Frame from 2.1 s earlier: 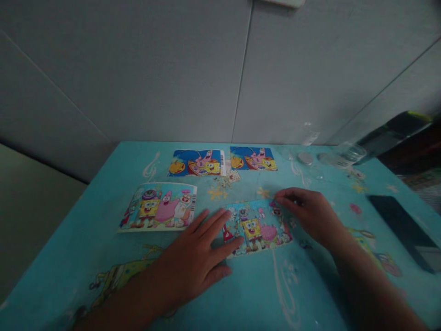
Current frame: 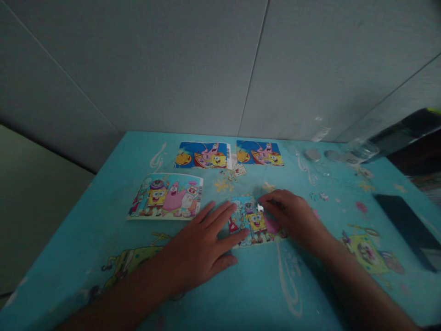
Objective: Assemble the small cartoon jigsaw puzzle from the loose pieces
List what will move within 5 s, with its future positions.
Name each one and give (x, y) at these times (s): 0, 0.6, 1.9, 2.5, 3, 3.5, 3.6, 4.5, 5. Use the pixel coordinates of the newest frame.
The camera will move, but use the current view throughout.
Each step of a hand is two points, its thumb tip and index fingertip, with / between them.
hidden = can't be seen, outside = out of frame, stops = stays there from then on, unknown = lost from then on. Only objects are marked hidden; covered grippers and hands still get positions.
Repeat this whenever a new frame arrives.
light blue puzzle piece: (260, 208) (260, 208) (244, 204) (240, 208) (245, 204) (242, 207) (242, 208) (245, 202) (245, 207)
left hand: (231, 256)/(247, 233) (231, 256)/(248, 233) (232, 256)/(248, 233) (237, 259)/(249, 233) (236, 259)/(248, 233) (236, 259)/(248, 232) (236, 259)/(246, 228) (236, 258)/(243, 224) (234, 259)/(242, 223)
right hand: (266, 203)/(259, 204) (265, 208)/(259, 209) (248, 212)/(242, 203) (247, 213)/(240, 207) (249, 210)/(243, 204) (246, 211)/(241, 205) (246, 211)/(241, 205) (252, 207)/(244, 200) (249, 211)/(244, 208)

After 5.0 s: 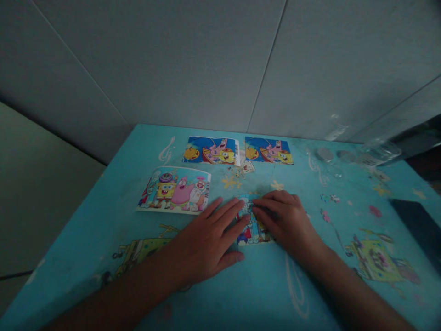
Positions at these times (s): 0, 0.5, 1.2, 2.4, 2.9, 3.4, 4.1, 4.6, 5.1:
multicolored puzzle piece: hidden hidden hidden hidden hidden hidden hidden (390, 255) (373, 252)
left hand: (240, 256)/(249, 221) (241, 256)/(251, 221) (243, 256)/(250, 220) (239, 256)/(250, 220) (232, 235)/(243, 225) (223, 236)/(241, 229) (219, 237)/(237, 225) (222, 237)/(238, 227) unknown
right hand: (256, 209)/(251, 206) (253, 211)/(247, 201) (252, 206)/(245, 201) (266, 214)/(259, 207) (267, 214)/(259, 208) (262, 219)/(257, 220) (308, 282)/(297, 277) (399, 265)/(391, 257) (377, 257)/(371, 249)

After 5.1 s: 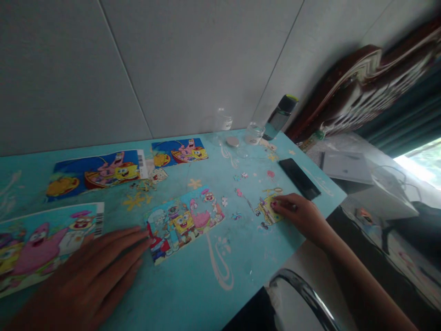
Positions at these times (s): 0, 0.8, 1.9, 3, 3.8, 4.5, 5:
pink puzzle piece: (238, 192) (238, 192) (238, 192) (238, 192) (234, 189) (203, 199) (202, 201)
multicolored puzzle piece: (273, 203) (198, 203) (196, 204) hidden hidden hidden hidden
right hand: (274, 206)/(273, 202) (201, 207)/(197, 212) (201, 205)/(197, 214) (245, 169)/(244, 167) (233, 190)/(235, 191) (206, 205)/(203, 208) (205, 206)/(202, 209)

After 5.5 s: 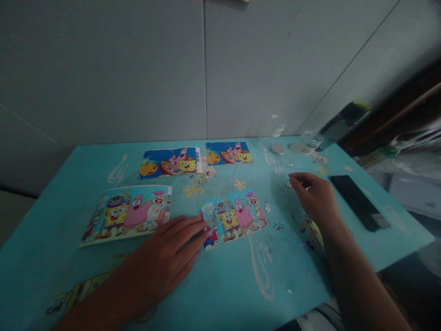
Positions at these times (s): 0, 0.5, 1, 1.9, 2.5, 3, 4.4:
turquoise puzzle piece: (280, 187) (282, 188) (270, 191) (245, 197) (246, 193) (247, 191) (243, 198)
right hand: (293, 180)/(290, 178) (285, 188)/(283, 187) (272, 191)/(271, 193) (250, 198)/(248, 203) (253, 194)/(246, 195) (256, 191)/(247, 192) (247, 200)/(242, 201)

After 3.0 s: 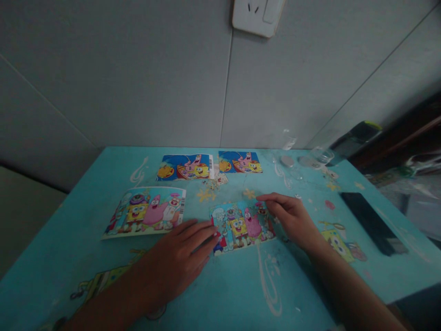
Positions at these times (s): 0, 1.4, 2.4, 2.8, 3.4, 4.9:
turquoise puzzle piece: (258, 200) (252, 207) (250, 206) hidden hidden hidden
left hand: (206, 251)/(221, 242) (203, 249)/(221, 241) (203, 249)/(221, 242) (201, 249)/(220, 242) (203, 249)/(220, 242) (197, 250)/(219, 243)
right hand: (266, 201)/(256, 201) (256, 209)/(251, 210) (260, 220)/(248, 211) (273, 213)/(261, 206) (267, 219)/(255, 212) (281, 215)/(279, 209)

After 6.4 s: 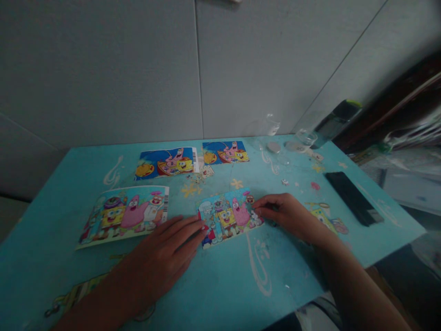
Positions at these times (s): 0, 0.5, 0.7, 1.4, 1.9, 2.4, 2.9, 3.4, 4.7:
white puzzle piece: (254, 212) (254, 214) (258, 204) (260, 201) (257, 210) (251, 212) stops
white and pink puzzle piece: (285, 182) (285, 182) (285, 182) (285, 182) (285, 182) (285, 182) (285, 182) (285, 182) (253, 201)
right hand: (257, 211)/(252, 211) (257, 211)/(252, 211) (263, 204)/(252, 199) (263, 201)/(257, 198) (258, 209)/(258, 211) (253, 212)/(253, 215) (253, 212)/(254, 213) (293, 177)/(292, 179) (254, 206)/(251, 207)

